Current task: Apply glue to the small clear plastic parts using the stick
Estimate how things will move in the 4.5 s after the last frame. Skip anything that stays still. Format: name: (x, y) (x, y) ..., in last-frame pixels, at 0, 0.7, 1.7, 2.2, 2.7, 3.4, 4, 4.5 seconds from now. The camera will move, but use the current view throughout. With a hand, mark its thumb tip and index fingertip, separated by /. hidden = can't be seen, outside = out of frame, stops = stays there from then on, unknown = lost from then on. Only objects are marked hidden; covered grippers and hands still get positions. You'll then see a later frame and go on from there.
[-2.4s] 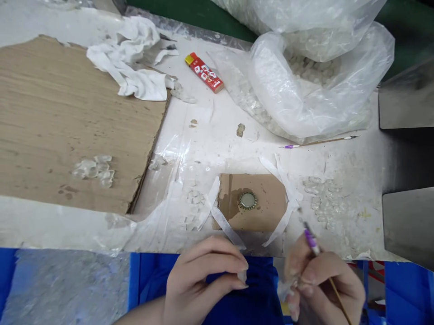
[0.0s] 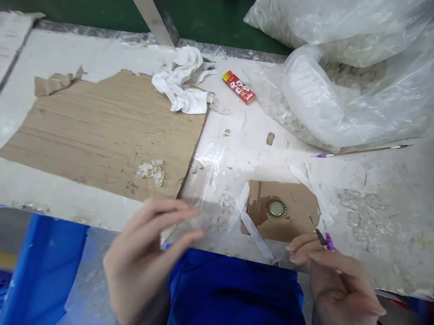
wooden glue stick with purple tip: (337, 265) (349, 253) hidden hidden hidden (371, 224) (390, 318) hidden
small clear plastic cap: (196, 221) (178, 172) stops
clear plastic shell piece: (191, 223) (173, 175) stops
small clear plastic cap: hidden hidden (261, 267) (258, 269) (258, 271) (264, 283) (271, 280) (269, 281)
left hand: (203, 216)/(205, 210) (209, 220)/(223, 219) (269, 270)/(261, 269) (262, 270)/(253, 279) (262, 269)/(252, 264) (257, 273)/(251, 275) (274, 283)/(263, 281) (276, 286)/(271, 294)
right hand: (371, 304)/(314, 257) (308, 230)/(307, 227) unknown

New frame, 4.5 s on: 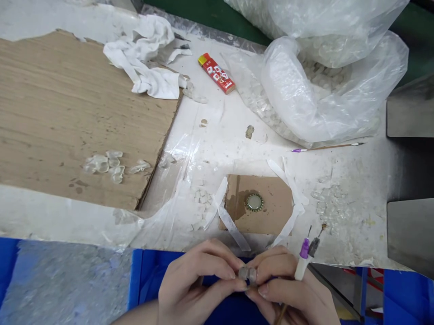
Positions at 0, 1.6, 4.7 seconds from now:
left hand: (250, 277)/(244, 287) (132, 180)/(128, 161) (236, 265)/(239, 262)

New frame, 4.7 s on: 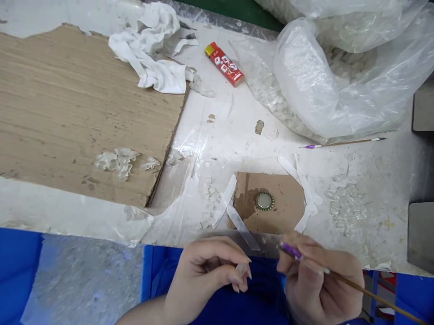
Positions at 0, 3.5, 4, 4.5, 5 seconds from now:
wooden glue stick with purple tip: hidden hidden hidden (337, 249) (351, 237)
small clear plastic cap: (242, 269) (256, 312) (253, 312) (157, 190) hidden
left hand: (249, 271)/(252, 267) outside/(288, 286) (267, 324)/(278, 286) (188, 198)/(192, 185) (198, 191)/(213, 189)

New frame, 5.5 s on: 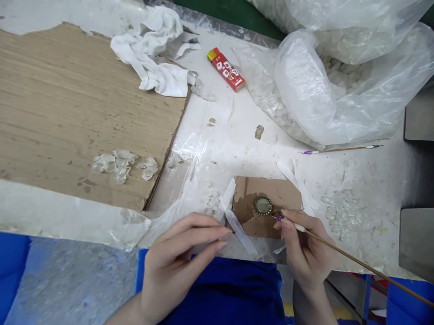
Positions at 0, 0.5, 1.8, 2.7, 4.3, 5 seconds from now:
wooden glue stick with purple tip: (342, 252) (349, 255) (347, 283) (348, 247) (422, 279) hidden
small clear plastic cap: (226, 237) (234, 261) (240, 268) (237, 262) (241, 272) hidden
left hand: (217, 232)/(231, 237) (242, 270)/(236, 248) (252, 276)/(245, 268) (238, 255)/(237, 256) (247, 278)/(242, 267) unknown
right hand: (281, 217)/(275, 214) (291, 227)/(285, 222) (301, 286)/(277, 281) (303, 242)/(287, 244) (385, 223)/(358, 210) unknown

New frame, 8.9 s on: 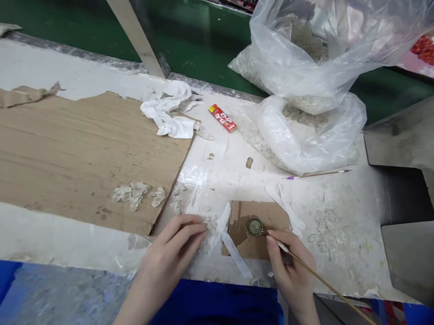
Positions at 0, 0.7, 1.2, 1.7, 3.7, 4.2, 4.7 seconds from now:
wooden glue stick with purple tip: (319, 277) (325, 284) (303, 310) (301, 305) (317, 287) (369, 269) (422, 309)
small clear plastic cap: hidden (226, 260) (225, 276) (229, 278) (234, 282) (235, 288) (235, 294)
left hand: (198, 227)/(206, 232) (228, 261)/(228, 266) (228, 277)/(224, 274) (229, 280)/(225, 284) (233, 281)/(231, 285) unknown
right hand: (270, 233)/(262, 237) (279, 253)/(273, 252) (260, 292)/(249, 288) (256, 288)/(245, 286) (264, 289)/(249, 282) (343, 227)/(333, 225) (339, 252)/(357, 265)

